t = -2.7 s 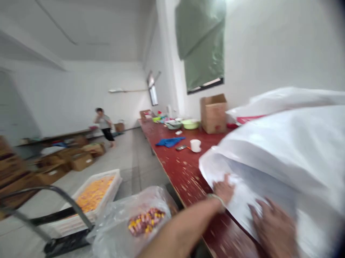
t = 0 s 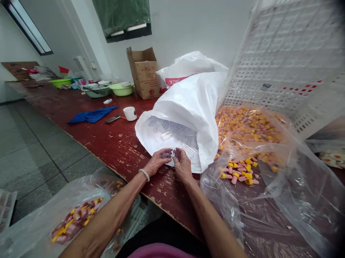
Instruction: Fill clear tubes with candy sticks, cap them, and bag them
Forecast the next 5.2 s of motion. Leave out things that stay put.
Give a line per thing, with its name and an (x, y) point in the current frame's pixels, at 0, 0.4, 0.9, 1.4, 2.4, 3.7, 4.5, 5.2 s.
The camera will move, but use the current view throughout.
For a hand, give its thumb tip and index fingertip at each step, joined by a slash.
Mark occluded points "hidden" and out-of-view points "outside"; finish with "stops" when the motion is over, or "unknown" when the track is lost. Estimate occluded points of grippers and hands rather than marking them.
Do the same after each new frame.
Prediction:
bunch of clear tubes: (167, 154) (166, 157) (164, 158) (160, 155) (167, 161) (193, 183) stops
left hand: (173, 159)/(173, 150) (173, 162)/(171, 154) (172, 163)/(169, 155) (169, 161)/(166, 151) (179, 168)/(172, 157) (204, 199)/(200, 185) (206, 195)/(196, 178) (205, 200)/(197, 181)
right hand: (174, 157)/(175, 148) (164, 161)/(176, 147) (162, 161)/(170, 148) (188, 159)/(186, 155) (207, 170)/(200, 162) (195, 203)/(201, 182) (248, 187)/(266, 184) (212, 173)/(208, 169)

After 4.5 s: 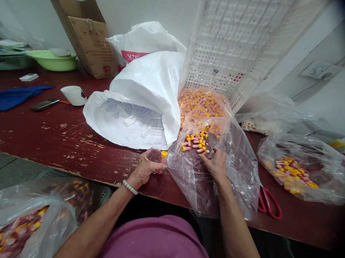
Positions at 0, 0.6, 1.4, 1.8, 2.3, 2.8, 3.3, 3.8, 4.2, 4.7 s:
bunch of clear tubes: (156, 158) (156, 160) (140, 160) (144, 159) (156, 166) (154, 168) (152, 164) (156, 165) (155, 164) (152, 163)
pink candy stick with yellow cap: (164, 155) (165, 159) (148, 157) (153, 157) (166, 168) (163, 168) (161, 163) hidden hidden hidden
pink candy stick with yellow cap: hidden hidden hidden hidden (167, 154) (158, 163) (156, 158) hidden hidden hidden
pink candy stick with yellow cap: hidden hidden hidden hidden hidden hidden hidden (164, 163) (155, 168) (151, 164)
left hand: (168, 166)/(160, 155) (167, 170)/(160, 157) (151, 167)/(144, 155) (155, 168)/(149, 156) (163, 176)/(161, 164) (162, 176)/(159, 164) (160, 174)/(155, 160) (163, 175)/(161, 163) (163, 175)/(159, 163) (162, 171)/(155, 159)
right hand: (200, 153)/(211, 148) (172, 147)/(170, 144) (196, 140)/(193, 138) (185, 150)/(184, 147) (166, 158)/(166, 155) (170, 161)/(167, 158) (186, 144)/(184, 141) (159, 168)/(162, 156) (149, 184)/(154, 168) (203, 153)/(208, 151)

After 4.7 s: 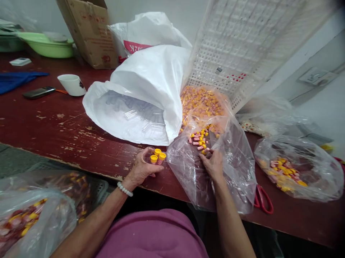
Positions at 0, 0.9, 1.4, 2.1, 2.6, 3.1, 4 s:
bunch of clear tubes: (155, 158) (167, 166) (168, 165) (163, 162) (168, 164) (165, 162) (154, 162)
pink candy stick with yellow cap: hidden (178, 157) (170, 158) (161, 155) hidden hidden hidden
left hand: (164, 167)/(157, 155) (168, 175)/(170, 165) (169, 176)/(170, 165) (170, 174)/(165, 162) (171, 176)/(172, 164) (170, 176)/(169, 164) (162, 174)/(160, 165)
right hand: (203, 151)/(209, 149) (176, 159)/(171, 153) (184, 157)/(177, 152) (198, 146)/(199, 148) (166, 166)/(166, 155) (178, 161)/(170, 155) (149, 179)/(155, 150)

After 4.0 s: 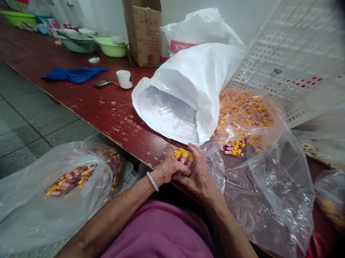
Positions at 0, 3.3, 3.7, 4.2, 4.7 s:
left hand: (189, 173)/(189, 163) (108, 142)/(113, 143) (166, 111)/(176, 111) (177, 114)/(181, 117) (174, 117)/(176, 117)
right hand: (176, 174)/(188, 147) (187, 139)/(182, 132) (192, 130)/(189, 123) (191, 130)/(188, 123) (191, 129)/(188, 127)

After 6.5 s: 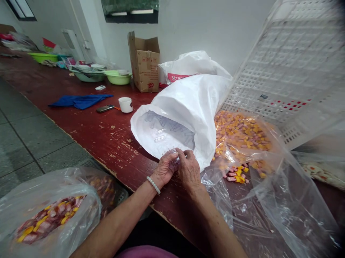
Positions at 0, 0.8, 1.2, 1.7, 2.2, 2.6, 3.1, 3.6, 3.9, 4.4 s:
bunch of clear tubes: (173, 161) (164, 166) (154, 160) (163, 168) (171, 170) (173, 171) (185, 183) (193, 189) (193, 185) (190, 184)
pink candy stick with yellow cap: hidden hidden hidden hidden hidden hidden (236, 180) (203, 192) (203, 187) (200, 186)
left hand: (178, 154)/(178, 150) (175, 174)/(173, 162) (165, 168)/(161, 156) (171, 176)/(170, 163) (181, 179)/(174, 165) (186, 182)/(179, 168) (194, 194)/(191, 180) (201, 202)/(197, 188) (201, 201)/(195, 184) (200, 200)/(194, 183)
right hand: (181, 159)/(178, 149) (182, 159)/(178, 151) (181, 151)/(177, 148) (176, 171)/(173, 162) (182, 178)/(180, 168) (240, 178)/(234, 173) (234, 183)/(232, 178) (227, 201)/(218, 187) (229, 196)/(217, 184) (245, 176)/(244, 172)

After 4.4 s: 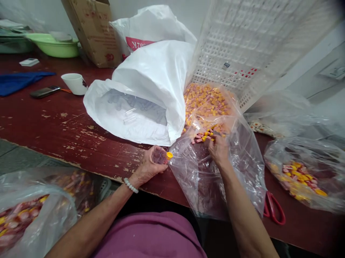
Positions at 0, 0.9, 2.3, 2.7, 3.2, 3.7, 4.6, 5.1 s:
bunch of clear tubes: (160, 156) (168, 160) (165, 161) (163, 160) (168, 163) (166, 162) (167, 160) (164, 161)
pink candy stick with yellow cap: (169, 155) (176, 161) hidden hidden hidden hidden hidden hidden
pink candy stick with yellow cap: hidden hidden hidden hidden (178, 147) (166, 157) hidden hidden
left hand: (169, 166)/(164, 154) (173, 171)/(169, 160) (170, 172)/(168, 160) (170, 170)/(165, 157) (169, 173)/(170, 163) (169, 173)/(171, 163) (169, 170)/(169, 161) (170, 172)/(169, 161)
right hand: (208, 139)/(208, 137) (196, 155)/(185, 148) (186, 164)/(174, 158) (188, 136)/(188, 134) (179, 149)/(181, 148) (172, 164)/(168, 158) (176, 164)/(169, 154) (165, 171)/(163, 160)

